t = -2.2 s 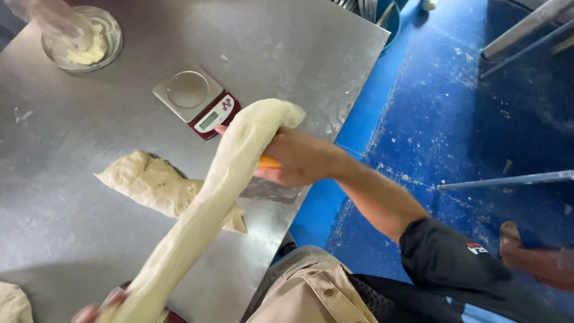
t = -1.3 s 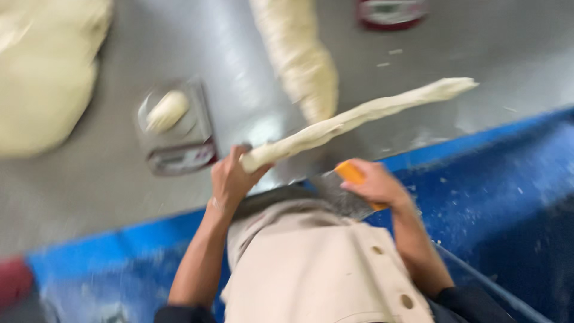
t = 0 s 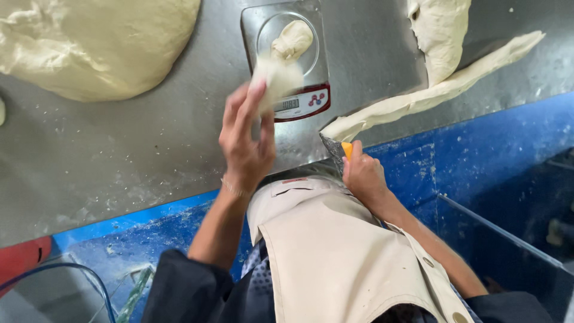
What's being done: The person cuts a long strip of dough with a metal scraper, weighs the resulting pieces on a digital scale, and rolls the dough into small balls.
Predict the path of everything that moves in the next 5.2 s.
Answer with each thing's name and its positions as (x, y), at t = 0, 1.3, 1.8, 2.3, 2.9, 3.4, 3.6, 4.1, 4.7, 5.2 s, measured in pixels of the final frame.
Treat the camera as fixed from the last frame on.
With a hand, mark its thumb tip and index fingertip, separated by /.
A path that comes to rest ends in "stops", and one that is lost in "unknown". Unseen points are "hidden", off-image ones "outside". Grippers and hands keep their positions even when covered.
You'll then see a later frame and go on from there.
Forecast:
long dough strip: (437, 94) (424, 102) (434, 96) (434, 96) (436, 95) (423, 91) (421, 94) (425, 98) (425, 98) (443, 93)
metal scraper with orange handle: (338, 152) (346, 145) (334, 160) (335, 164) (373, 155) (338, 153) (334, 156) (292, 76) (377, 172) (386, 182)
small dough lump: (293, 40) (293, 40) (293, 40) (293, 40) (293, 40) (293, 40) (293, 40) (279, 38) (293, 43) (293, 43)
left hand: (272, 113)/(271, 92) (304, 144)/(305, 139) (291, 111)/(291, 99) (308, 71)/(302, 18) (323, 143)/(331, 133) (310, 140)/(306, 135) (307, 139)/(303, 133) (268, 67)/(265, 66) (308, 156)/(300, 130) (338, 150)/(336, 143)
right hand: (344, 161)/(353, 154) (348, 148)/(361, 136) (340, 167)/(351, 154) (342, 170)/(351, 159) (372, 156)/(387, 146) (342, 154)/(356, 140) (339, 156)/(352, 141) (304, 85)/(309, 64) (377, 163)/(390, 145) (386, 170)/(403, 157)

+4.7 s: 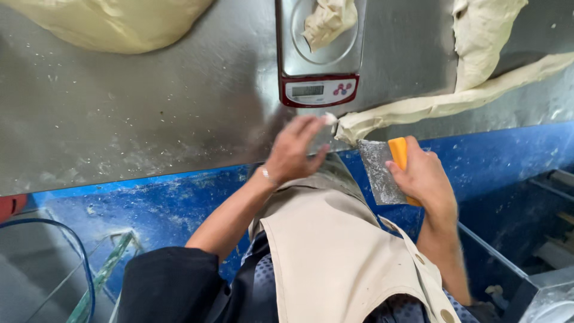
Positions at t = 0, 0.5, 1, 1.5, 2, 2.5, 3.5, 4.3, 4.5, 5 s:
long dough strip: (456, 102) (469, 101) (468, 100) (468, 100) (468, 100) (468, 100) (468, 100) (468, 100) (468, 100) (477, 99)
metal scraper with orange handle: (387, 170) (393, 181) (382, 136) (383, 137) (390, 158) (401, 149) (389, 159) (399, 147) (405, 152) (385, 134)
small dough lump: (330, 21) (330, 21) (330, 21) (345, 15) hidden hidden hidden hidden hidden hidden
left hand: (324, 144)/(323, 117) (351, 143)/(350, 135) (315, 157)/(308, 154) (347, 41)/outside outside (355, 45)/(358, 26) (346, 96)/(374, 72) (323, 134)/(326, 127) (326, 132)/(326, 125) (364, 124)/(365, 111)
right hand: (389, 162)/(406, 146) (395, 169)/(413, 160) (384, 134)/(404, 121) (385, 136)/(405, 126) (394, 155)/(409, 150) (402, 148)/(418, 144) (390, 160)/(405, 149) (403, 147)/(423, 139) (409, 152)/(428, 145) (387, 140)/(404, 127)

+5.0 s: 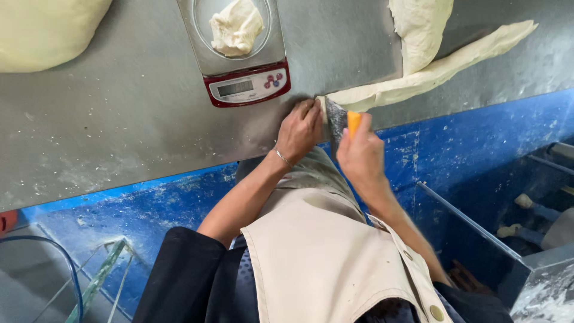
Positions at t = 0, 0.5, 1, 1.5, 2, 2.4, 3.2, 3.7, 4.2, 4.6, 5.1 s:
metal scraper with orange handle: (342, 124) (327, 143) (356, 142) (334, 79) (344, 155) (370, 140) (345, 137) (346, 123) (330, 138) (351, 144) (323, 106)
left hand: (321, 115)/(319, 101) (288, 87)/(285, 76) (316, 109)/(313, 83) (320, 105)/(318, 91) (298, 70)/(295, 26) (307, 110)/(311, 100) (302, 77)/(300, 50) (316, 111)/(317, 103) (254, 54)/(248, 38) (292, 89)/(308, 66) (308, 106)/(308, 101)
right hand: (345, 129)/(360, 114) (333, 141)/(347, 123) (360, 141)/(376, 125) (337, 91)/(353, 70) (348, 152)/(362, 133) (371, 136)/(389, 123) (348, 133)/(366, 120) (348, 125)/(364, 109) (336, 146)/(347, 131) (355, 141)/(372, 128) (329, 116)/(347, 95)

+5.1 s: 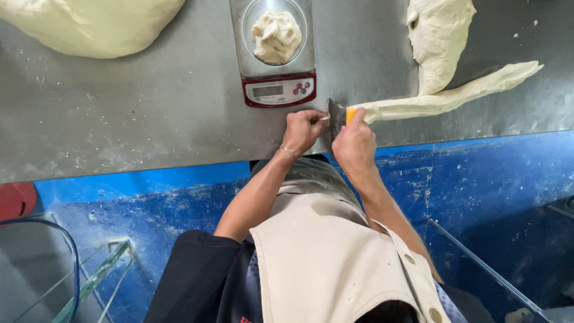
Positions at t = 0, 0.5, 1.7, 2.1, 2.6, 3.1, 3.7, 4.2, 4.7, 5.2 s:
metal scraper with orange handle: (340, 121) (344, 149) (349, 157) (381, 134) (377, 140) (376, 136) (373, 145) (372, 148) (362, 98) (350, 158)
small dough lump: (276, 37) (276, 37) (276, 37) (276, 37) (276, 37) (276, 37) outside hidden hidden hidden
small dough lump: hidden hidden hidden hidden hidden hidden hidden hidden (338, 109) (246, 25)
left hand: (325, 121)/(326, 117) (312, 80)/(295, 32) (314, 119)/(311, 103) (301, 78)/(297, 60) (326, 129)/(324, 127) (272, 112)/(256, 81) outside (371, 4)/outside (345, 122)/(353, 100) (277, 47)/(236, 13)
right hand: (345, 131)/(363, 113) (348, 154)/(362, 141) (356, 153)/(371, 138) (384, 127)/(408, 111) (379, 138)/(402, 126) (378, 132)/(404, 116) (375, 142)/(397, 132) (377, 145)/(394, 135) (363, 104)/(381, 83) (355, 150)/(367, 135)

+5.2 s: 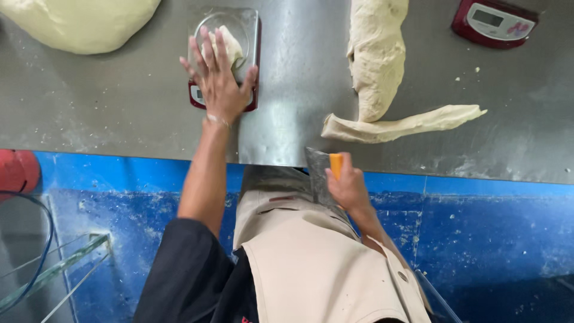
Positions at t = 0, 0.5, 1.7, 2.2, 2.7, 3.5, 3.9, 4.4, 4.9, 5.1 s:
long dough strip: (404, 127) (414, 120) (390, 131) (393, 124) (377, 130) (365, 131) (363, 134) (363, 134) (367, 131) (367, 127)
metal scraper with orange handle: (324, 174) (384, 194) (315, 167) (329, 124) (304, 163) (338, 153) (301, 124) (308, 160) (337, 157) (331, 142)
small dough lump: (229, 47) (240, 57) stops
left hand: (253, 66)/(215, 35) (342, 143)/(356, 132) (283, 60)/(274, 31) (319, 129)/(324, 120) (244, 81)/(238, 71) (298, 142)/(298, 132) (284, 130)/(284, 124) (272, 105)/(276, 90) (297, 135)/(296, 134) (297, 133)/(296, 130)
right hand: (328, 166)/(341, 153) (392, 188)/(411, 184) (326, 161)/(342, 152) (334, 131)/(352, 118) (309, 161)/(324, 151) (345, 148)/(364, 133) (308, 126)/(323, 112) (314, 154)/(332, 145) (343, 152)/(363, 137) (339, 145)/(357, 130)

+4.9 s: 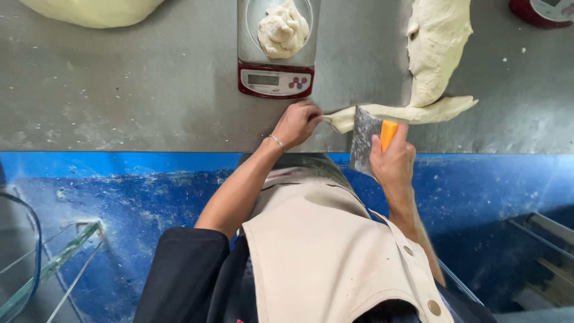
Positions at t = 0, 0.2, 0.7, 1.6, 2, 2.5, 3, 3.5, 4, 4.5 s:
metal scraper with orange handle: (371, 141) (368, 127) (352, 136) (378, 161) (383, 159) (387, 149) (334, 115) (383, 99) (378, 120) (378, 120)
tiny dough scrap: hidden hidden hidden hidden hidden hidden (320, 112) (316, 117) (305, 135) (357, 36)
left hand: (320, 117)/(318, 115) (322, 115)/(321, 112) (330, 122)/(336, 111) (298, 85)/(304, 72) (330, 89)/(336, 65) (326, 119)/(329, 111) (313, 117)/(316, 110) (315, 122)/(315, 124) (290, 126)/(292, 126) (229, 81)/(228, 70)
right hand: (374, 136)/(394, 121) (373, 129)/(392, 113) (349, 134)/(371, 119) (363, 150)/(380, 143) (369, 147)/(385, 141) (385, 137)/(405, 124) (338, 111)/(352, 97) (382, 100)/(421, 67) (321, 145)/(320, 140) (362, 25)/(358, 17)

